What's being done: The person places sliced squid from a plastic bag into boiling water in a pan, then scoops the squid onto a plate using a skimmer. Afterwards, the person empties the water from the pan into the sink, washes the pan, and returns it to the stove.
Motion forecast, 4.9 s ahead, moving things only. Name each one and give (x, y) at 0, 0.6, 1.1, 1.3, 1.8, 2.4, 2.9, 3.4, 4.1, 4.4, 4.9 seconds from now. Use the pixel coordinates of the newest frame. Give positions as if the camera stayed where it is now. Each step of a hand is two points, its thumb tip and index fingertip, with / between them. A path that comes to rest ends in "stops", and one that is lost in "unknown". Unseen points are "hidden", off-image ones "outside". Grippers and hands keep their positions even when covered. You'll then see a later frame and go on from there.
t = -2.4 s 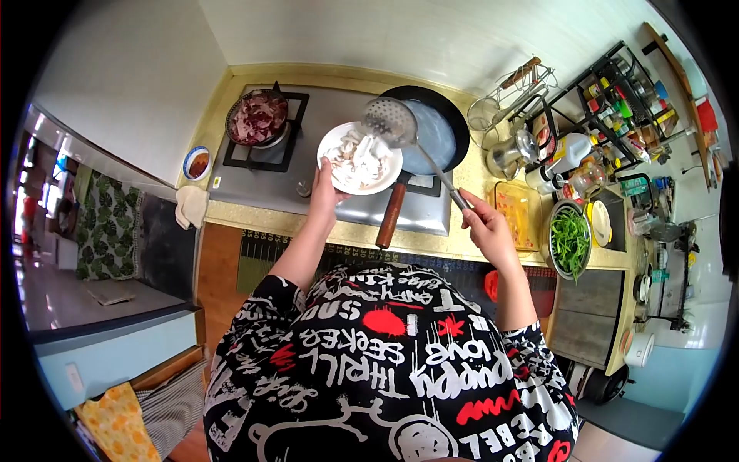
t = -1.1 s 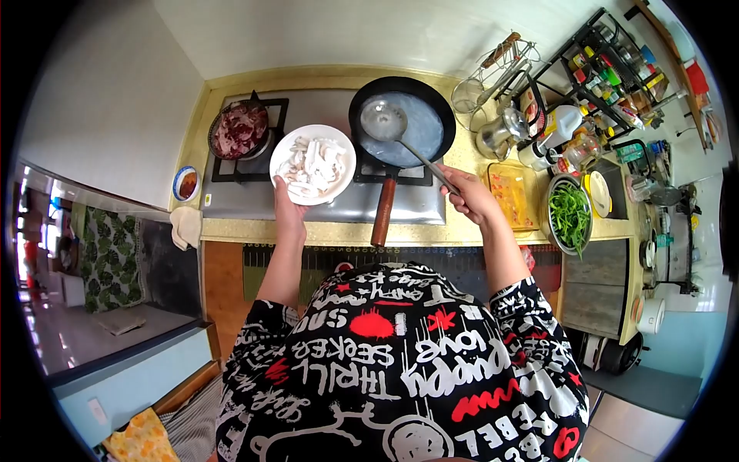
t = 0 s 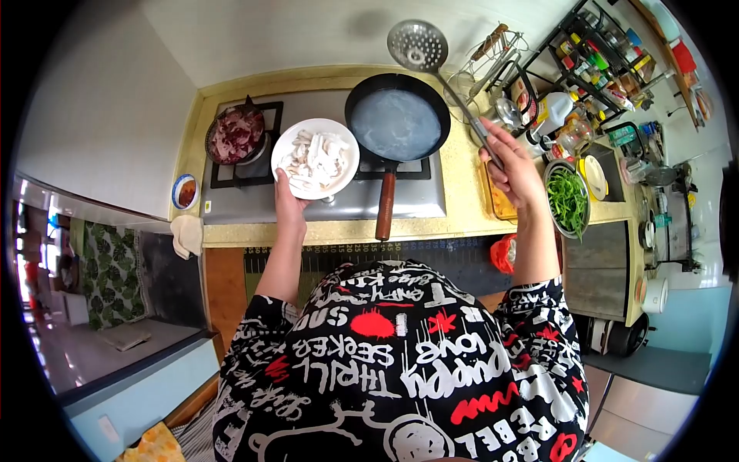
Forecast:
white plate of sliced squid: (315, 158) (334, 147) (346, 146) (349, 159) (459, 228) (462, 226) (465, 209) (459, 209) stops
metal skimmer: (447, 85) (400, 117) (435, 125) (427, 129) (425, 141) (425, 141) (425, 141) (425, 141) (447, 145) (478, 170) (590, 259)
black pan with wooden handle: (397, 119) (397, 119) (397, 119) (397, 119) (397, 119) (397, 119) (397, 119) (397, 119) (408, 130) (431, 145) (557, 222)
left hand: (277, 169)/(292, 165) (295, 149)/(311, 152) (305, 147)/(322, 147) (306, 159)/(323, 158) (425, 221)/(434, 219) (437, 218)/(434, 214) (439, 204)/(434, 198) (372, 189)/(399, 203) (393, 220)/(384, 215) (400, 247)/(391, 239) (520, 317)/(515, 305)
right hand: (490, 140)/(479, 125) (440, 185)/(435, 163) (449, 179)/(450, 159) (444, 179)/(442, 163) (521, 217)/(499, 209) (492, 237)/(484, 227) (489, 227)/(482, 219) (466, 195)/(475, 185) (466, 189)/(475, 181) (496, 224)/(505, 217) (585, 311)/(591, 306)

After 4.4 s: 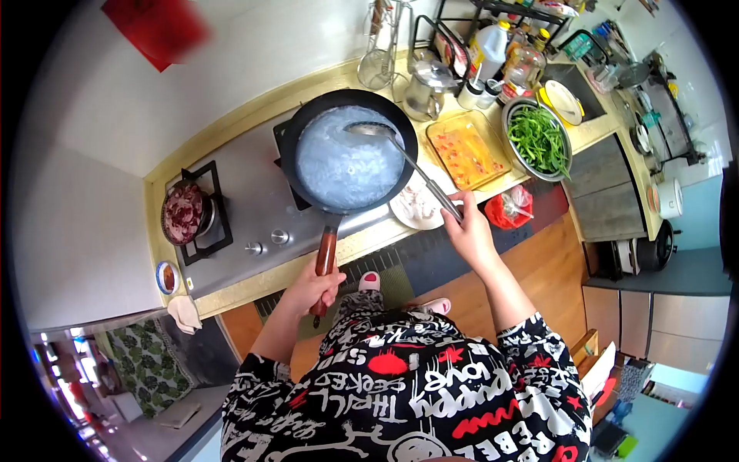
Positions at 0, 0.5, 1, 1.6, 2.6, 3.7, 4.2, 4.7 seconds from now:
metal skimmer: (406, 158) (580, 209) (642, 209) (641, 146) (594, 81) (592, 90) stops
black pan with wooden handle: (349, 151) (525, 180) (614, 180) (625, 131) (577, 88) (582, 86) stops
left hand: (345, 277)/(334, 272) (498, 318)/(489, 305) (608, 244)/(603, 236) (632, 173)/(627, 169) (607, 122)/(606, 121) (614, 125)/(610, 124) (613, 126)/(604, 122) (613, 121)/(606, 118)
right hand: (446, 213)/(455, 200) (590, 270)/(597, 261) (641, 251)/(644, 248) (647, 175)/(649, 173) (614, 98)/(613, 94) (611, 101)/(609, 96) (588, 59)/(584, 53) (564, 47)/(559, 42)

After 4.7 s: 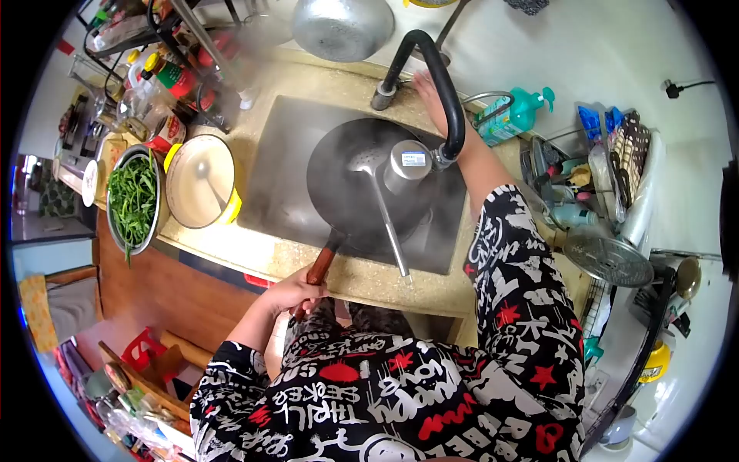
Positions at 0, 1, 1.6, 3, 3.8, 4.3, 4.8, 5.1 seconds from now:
metal skimmer: (383, 208) (376, 224) (380, 248) (401, 236) (427, 235) (458, 225) (449, 260) (423, 268)
black pan with wooden handle: (369, 185) (340, 194) (332, 229) (314, 186) (315, 190) (359, 217) (369, 239) (356, 249)
left hand: (327, 295)/(327, 278) (280, 300)/(283, 284) (270, 323)/(271, 312) (239, 291)/(235, 272) (262, 286)/(253, 260) (289, 313)/(297, 291) (298, 325)/(310, 301) (301, 334)/(311, 308)
right hand: (429, 94)/(420, 79) (393, 303)/(396, 279) (404, 325)/(406, 302) (431, 304)/(425, 284) (451, 301)/(449, 281) (468, 306)/(473, 286) (439, 342)/(446, 324) (420, 361)/(423, 343)

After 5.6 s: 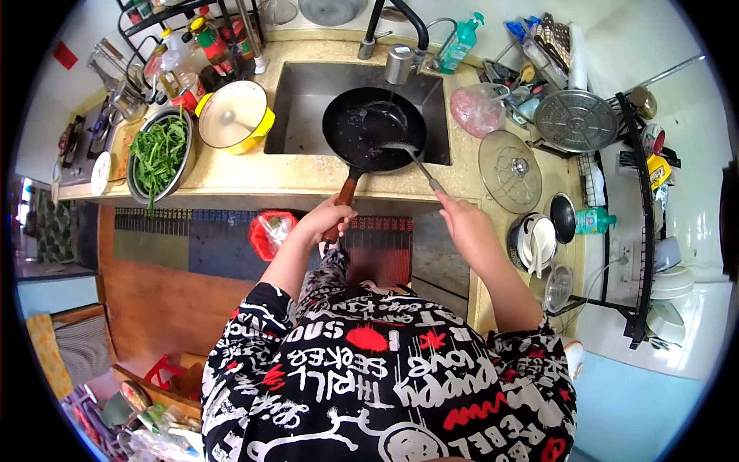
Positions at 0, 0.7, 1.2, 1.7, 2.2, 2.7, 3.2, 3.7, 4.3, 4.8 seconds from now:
metal skimmer: (417, 164) (416, 158) (395, 160) (384, 167) (384, 167) (397, 153) (412, 140) (401, 133) stops
left hand: (355, 214)/(352, 204) (356, 222)/(356, 208) (360, 224)/(356, 214) (364, 225)/(356, 222) (356, 220)/(343, 219) (350, 216)/(341, 210) (344, 219)/(338, 207) (323, 213)/(320, 204) (327, 208)/(318, 197) (326, 204)/(316, 196)
right hand: (446, 209)/(441, 190) (441, 211)/(430, 189) (416, 221)/(412, 204) (438, 247)/(442, 229) (442, 229)/(441, 216) (415, 208)/(421, 181) (444, 178)/(448, 168) (442, 171)/(440, 157) (440, 172)/(438, 160) (443, 162)/(439, 152)

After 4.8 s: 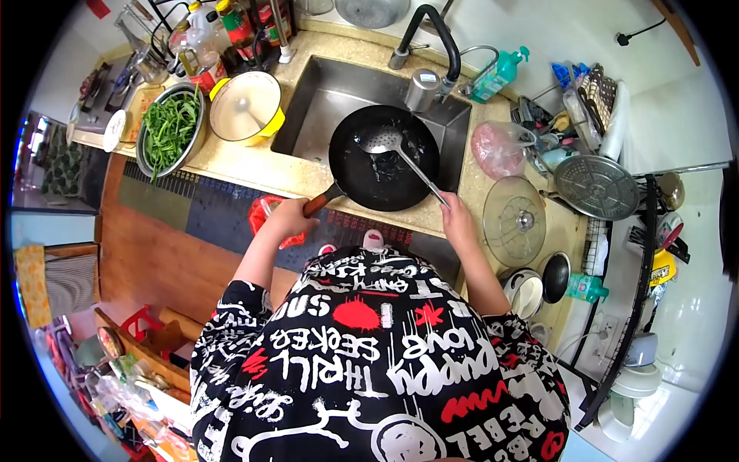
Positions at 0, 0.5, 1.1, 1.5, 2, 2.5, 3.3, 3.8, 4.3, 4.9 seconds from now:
left hand: (317, 221)/(310, 209) (320, 218)/(308, 206) (320, 218)/(308, 208) (321, 220)/(310, 209) (321, 217)/(308, 207) (322, 218)/(309, 207) (321, 213)/(310, 209) (319, 210)/(309, 206) (319, 211)/(311, 206) (319, 204)/(310, 199)
right hand: (444, 205)/(443, 193) (445, 200)/(444, 191) (446, 202)/(445, 192) (446, 202)/(444, 192) (445, 202)/(445, 193) (445, 203)/(445, 193) (447, 99)/(445, 96) (448, 133)/(445, 130) (449, 126)/(446, 124) (428, 57)/(425, 45)

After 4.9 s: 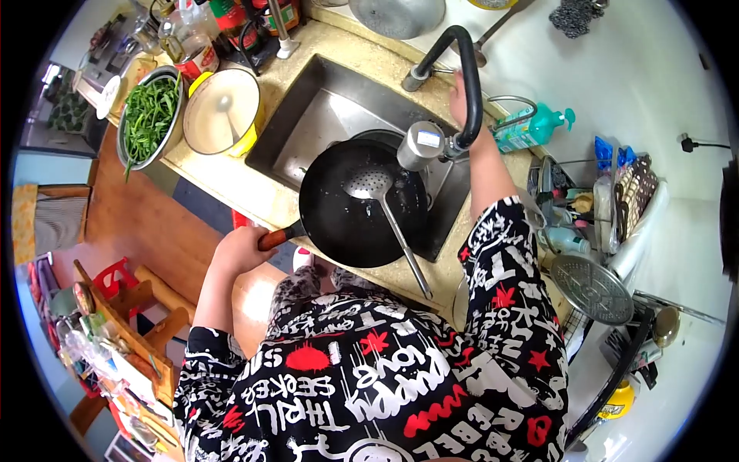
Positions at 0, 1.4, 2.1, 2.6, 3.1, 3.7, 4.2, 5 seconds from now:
metal skimmer: (393, 224) (393, 224) (393, 224) (393, 224) (393, 224) (393, 224) (393, 224) (119, 18)
black pan with wooden handle: (363, 203) (327, 218) (192, 320) (90, 298) (45, 221) (60, 86) (96, 40) (102, 37)
left hand: (274, 252)/(266, 243) (268, 291)/(276, 280) (209, 375)/(209, 361) (136, 358)/(133, 347) (68, 275)/(67, 270) (61, 137)/(62, 131) (85, 92)/(88, 84) (85, 87)/(88, 84)
right hand: (450, 88)/(452, 71) (254, 271)/(255, 276) (186, 364)/(190, 362) (122, 351)/(127, 349) (62, 275)/(67, 272) (54, 135)/(58, 136) (79, 84)/(84, 86) (118, 19)/(122, 17)

